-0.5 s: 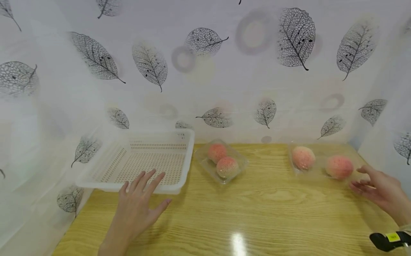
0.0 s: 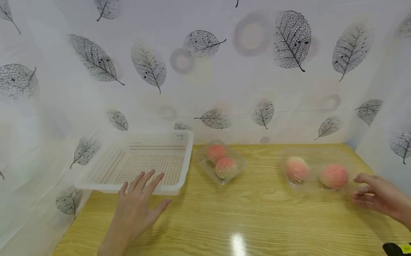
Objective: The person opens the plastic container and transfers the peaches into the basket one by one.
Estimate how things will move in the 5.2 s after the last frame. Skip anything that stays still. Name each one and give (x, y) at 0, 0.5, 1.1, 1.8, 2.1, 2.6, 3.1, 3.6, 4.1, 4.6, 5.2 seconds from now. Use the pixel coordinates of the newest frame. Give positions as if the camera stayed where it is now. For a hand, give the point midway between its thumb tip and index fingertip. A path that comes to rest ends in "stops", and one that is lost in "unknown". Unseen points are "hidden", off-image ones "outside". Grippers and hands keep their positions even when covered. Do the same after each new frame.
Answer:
large clear plastic clamshell container: hidden (310, 177) (309, 180) (305, 197) (302, 202) (296, 206) (293, 207) (292, 207) (290, 208) (288, 208) (283, 207)
small clear plastic box of peaches: (222, 162) (222, 162) (222, 162) (222, 162) (222, 162) (222, 162) (223, 160) (227, 156) (229, 153) stops
red-pink peach: hidden (325, 186) (325, 189) (315, 215) (307, 222) (296, 226) (292, 227) (291, 228) (289, 229) (286, 229) (279, 227)
left hand: (165, 188) (168, 187) (188, 187) (186, 186) (204, 183) (209, 180) (223, 180) (231, 172) (234, 168) (238, 168) (229, 182)

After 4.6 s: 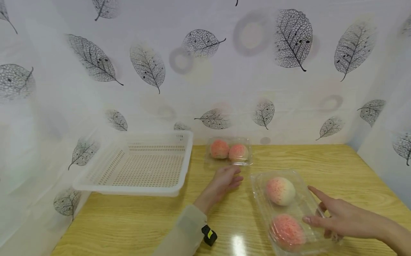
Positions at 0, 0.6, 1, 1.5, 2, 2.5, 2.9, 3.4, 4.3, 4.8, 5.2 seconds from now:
large clear plastic clamshell container: (289, 210) (284, 209) (277, 206) (264, 203) (260, 202) stops
red-pink peach: (287, 232) (280, 229) (273, 226) (259, 222) (255, 221) stops
left hand: (239, 169) (228, 184) (231, 190) (234, 197) (230, 201) (231, 203) (232, 205) (233, 207) (232, 208) (231, 199) (232, 198)
right hand: (309, 201) (303, 197) (296, 195) (281, 192) (275, 191) (262, 220) (261, 222) (261, 221) (256, 220) stops

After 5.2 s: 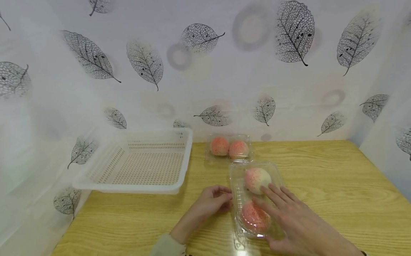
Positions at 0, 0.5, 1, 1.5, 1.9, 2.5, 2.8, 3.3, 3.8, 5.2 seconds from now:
left hand: (233, 196) (232, 193) (233, 196) (233, 200) (233, 196) (234, 192) (236, 190) (235, 193) (236, 203) (234, 202)

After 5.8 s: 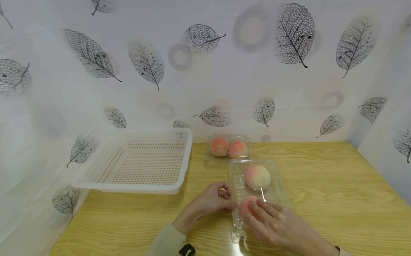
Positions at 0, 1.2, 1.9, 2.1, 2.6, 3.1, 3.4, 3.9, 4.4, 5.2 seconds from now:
left hand: (234, 201) (233, 201) (233, 201) (232, 201) (234, 198) (233, 180) (232, 179) stops
right hand: (251, 215) (250, 217) (251, 210) (252, 208) (254, 207) (256, 209) (259, 202) (262, 201) (265, 199) (277, 199)

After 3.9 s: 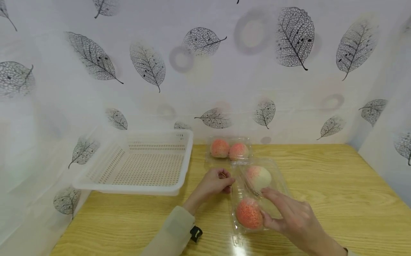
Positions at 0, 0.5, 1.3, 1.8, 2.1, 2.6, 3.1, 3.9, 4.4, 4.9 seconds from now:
large clear plastic clamshell container: (259, 196) (259, 197) (260, 195) (263, 194) (265, 194) (266, 194) (270, 195) stops
left hand: (233, 181) (233, 181) (230, 180) (229, 179) (228, 179) (225, 179) stops
right hand: (263, 203) (266, 201) (278, 200) (295, 193) (306, 189) (321, 186) (339, 184) (344, 193) (346, 195) (344, 197)

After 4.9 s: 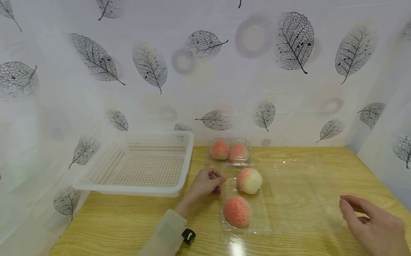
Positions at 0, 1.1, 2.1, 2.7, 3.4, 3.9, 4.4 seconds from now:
large clear plastic clamshell container: (272, 197) (262, 199) stops
left hand: (223, 179) (215, 176) (215, 176) (214, 178) (202, 195) (165, 195) (151, 192)
right hand: (344, 199) (320, 210) (313, 212) (314, 211) (299, 204) (276, 199) (247, 198)

